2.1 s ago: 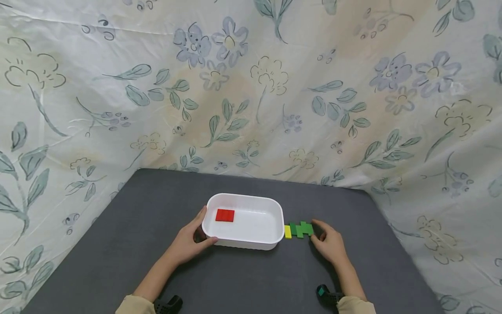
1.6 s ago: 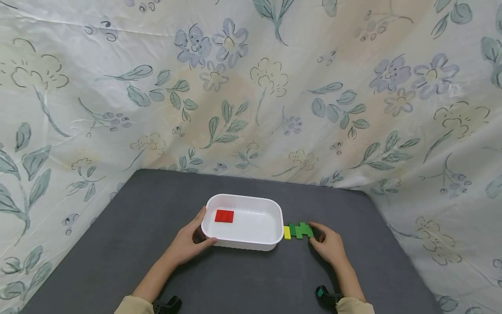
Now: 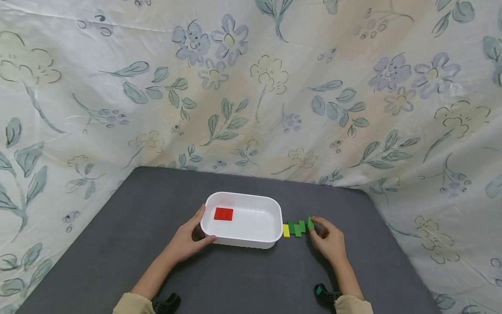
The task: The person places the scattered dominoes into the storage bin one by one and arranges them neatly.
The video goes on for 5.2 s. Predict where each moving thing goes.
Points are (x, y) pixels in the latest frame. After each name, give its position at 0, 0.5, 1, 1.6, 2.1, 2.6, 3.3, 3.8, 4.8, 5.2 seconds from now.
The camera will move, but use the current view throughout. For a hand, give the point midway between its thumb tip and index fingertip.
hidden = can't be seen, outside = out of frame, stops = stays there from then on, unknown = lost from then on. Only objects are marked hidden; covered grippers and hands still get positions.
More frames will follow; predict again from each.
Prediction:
green domino: (310, 224) (303, 220) (290, 211) (264, 209) (254, 208) (248, 208) (239, 212) (236, 213) stops
right hand: (313, 225) (306, 222) (292, 213) (266, 211) (256, 211) (250, 210) (240, 212) (236, 214) stops

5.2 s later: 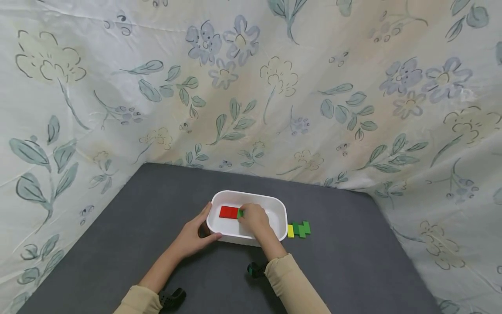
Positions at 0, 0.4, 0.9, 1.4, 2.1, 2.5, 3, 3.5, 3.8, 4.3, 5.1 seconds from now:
right hand: (242, 216) (240, 213) (257, 211) (287, 216) (315, 224) (312, 228) (310, 229) (310, 229) (310, 229) (310, 228) (311, 225)

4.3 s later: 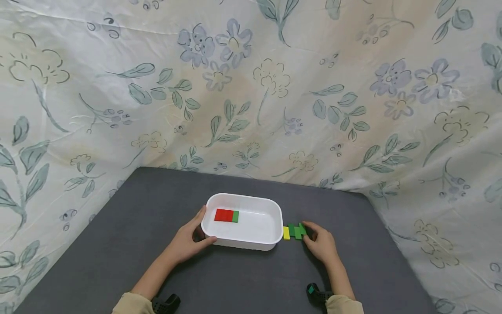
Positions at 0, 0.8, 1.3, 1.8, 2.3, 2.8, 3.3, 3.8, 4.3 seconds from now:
green domino: (303, 229) (304, 226) (304, 219) (298, 217) (295, 216) (286, 217) (277, 213) (260, 211) (253, 206)
right hand: (306, 230) (307, 227) (307, 221) (302, 220) (298, 219) (290, 220) (280, 216) (264, 213) (255, 207)

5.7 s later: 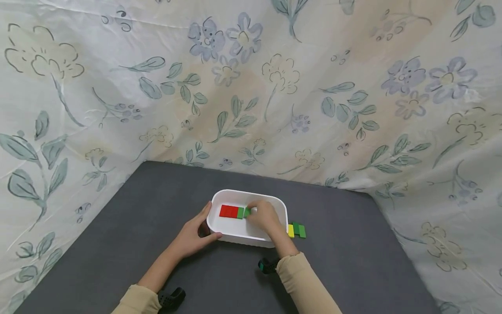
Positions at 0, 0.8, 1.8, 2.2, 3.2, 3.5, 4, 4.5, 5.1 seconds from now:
left hand: (217, 219) (219, 223) (219, 223) (219, 224) (221, 232) stops
right hand: (250, 213) (250, 218) (250, 217) (253, 210) (302, 221) (310, 223) (317, 230) (313, 235) (309, 237)

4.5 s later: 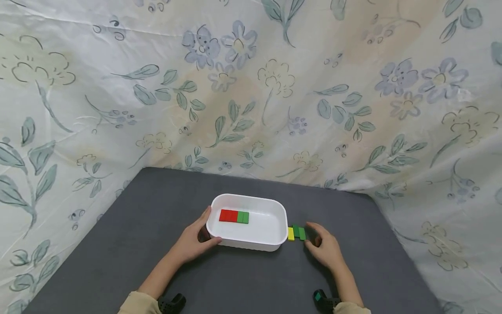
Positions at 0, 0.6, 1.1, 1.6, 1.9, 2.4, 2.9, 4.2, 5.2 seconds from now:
green domino: (302, 234) (302, 234) (302, 235) (302, 234) (303, 232) (308, 226) (307, 224) (285, 212) (263, 211)
right hand: (308, 233) (305, 235) (305, 236) (306, 235) (306, 233) (312, 228) (311, 227) (288, 214) (266, 213)

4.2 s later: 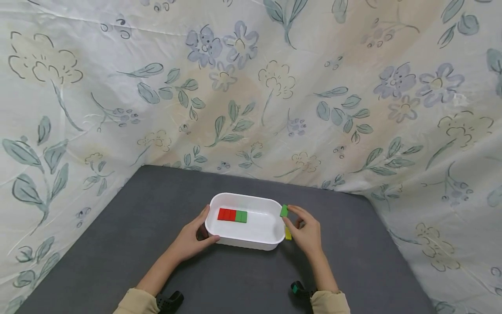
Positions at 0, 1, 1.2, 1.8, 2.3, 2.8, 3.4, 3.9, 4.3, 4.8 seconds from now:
green domino: (284, 211) (262, 210) (259, 210) (254, 214) (250, 218) stops
right hand: (287, 214) (265, 212) (260, 212) (256, 215) (253, 218) (253, 219) (252, 219) (252, 214) (262, 206) (292, 214)

